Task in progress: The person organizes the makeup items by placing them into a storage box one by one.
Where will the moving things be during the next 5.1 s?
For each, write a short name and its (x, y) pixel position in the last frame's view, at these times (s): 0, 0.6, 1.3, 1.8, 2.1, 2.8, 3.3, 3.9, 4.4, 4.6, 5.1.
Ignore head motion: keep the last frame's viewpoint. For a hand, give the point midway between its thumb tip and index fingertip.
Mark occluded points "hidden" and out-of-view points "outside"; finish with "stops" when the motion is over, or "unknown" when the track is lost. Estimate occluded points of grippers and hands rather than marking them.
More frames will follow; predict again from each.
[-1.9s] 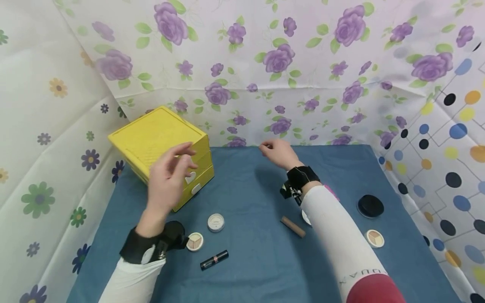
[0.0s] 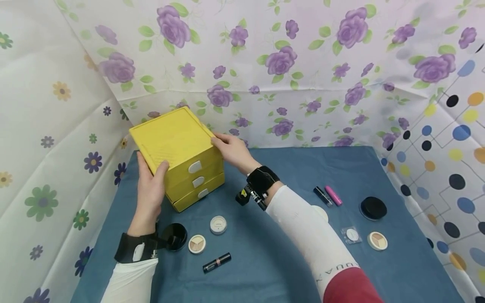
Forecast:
yellow storage box with drawers: (178, 157) (187, 156) (209, 155) (228, 155) (238, 155) (250, 154) stops
left hand: (149, 155) (156, 151) (176, 146) (195, 145) (206, 143) (218, 142) (217, 139) (218, 150) (217, 154) (216, 155) (222, 146)
right hand: (210, 135) (218, 138) (236, 145) (255, 148) (265, 148) (278, 148) (277, 147) (265, 173) (244, 171) stops

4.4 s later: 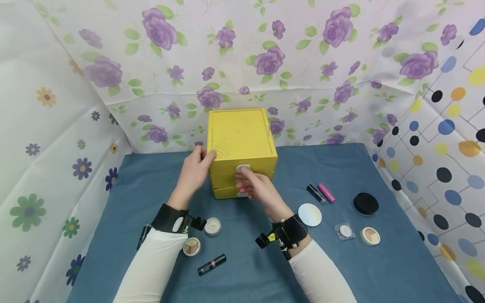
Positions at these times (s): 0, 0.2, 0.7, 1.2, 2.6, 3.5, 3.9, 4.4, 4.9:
left hand: (208, 155) (207, 156) (213, 147) (215, 145) (221, 145) stops
right hand: (236, 172) (235, 170) (236, 169) (239, 168) (246, 182) (247, 192) (247, 194) stops

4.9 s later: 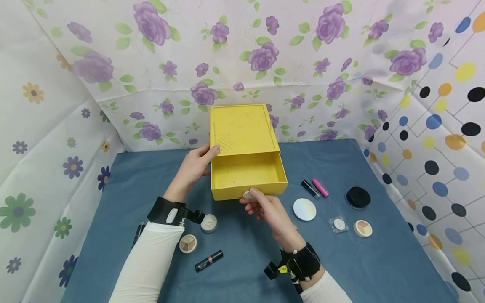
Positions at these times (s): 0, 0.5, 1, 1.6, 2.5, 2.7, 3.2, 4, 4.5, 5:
right hand: (244, 194) (245, 196) (247, 203) (275, 198) (297, 189) (303, 187) stops

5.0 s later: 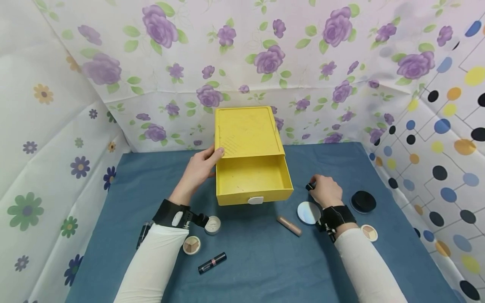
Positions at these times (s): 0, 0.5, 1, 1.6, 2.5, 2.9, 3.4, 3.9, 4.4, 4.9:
black lipstick with a clear end: (311, 187) (311, 186) (313, 187) (313, 181) (296, 164) (269, 167) (250, 173) (239, 178) (232, 181) (230, 182)
right hand: (307, 186) (305, 184) (304, 179) (304, 172) (286, 154) (259, 158) (240, 166) (228, 170) (224, 174) (221, 176)

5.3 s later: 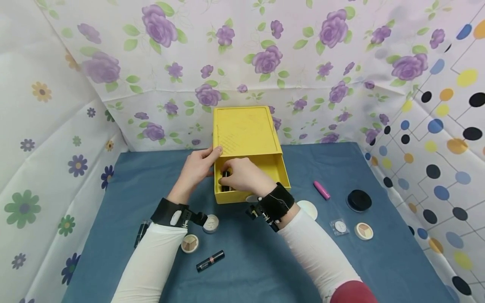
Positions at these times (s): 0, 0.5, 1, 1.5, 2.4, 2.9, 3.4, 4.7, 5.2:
right hand: (217, 177) (216, 176) (216, 176) (216, 176) (226, 174) (238, 174) (255, 174) (305, 171) (311, 187)

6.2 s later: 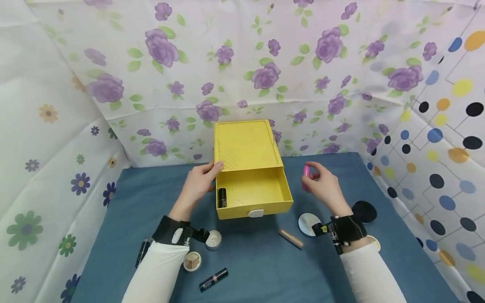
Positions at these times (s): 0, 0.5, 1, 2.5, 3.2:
pink lipstick tube: (307, 177) (271, 175) (254, 186) (233, 192) (232, 195)
right hand: (300, 169) (265, 166) (246, 180) (226, 191) (225, 195)

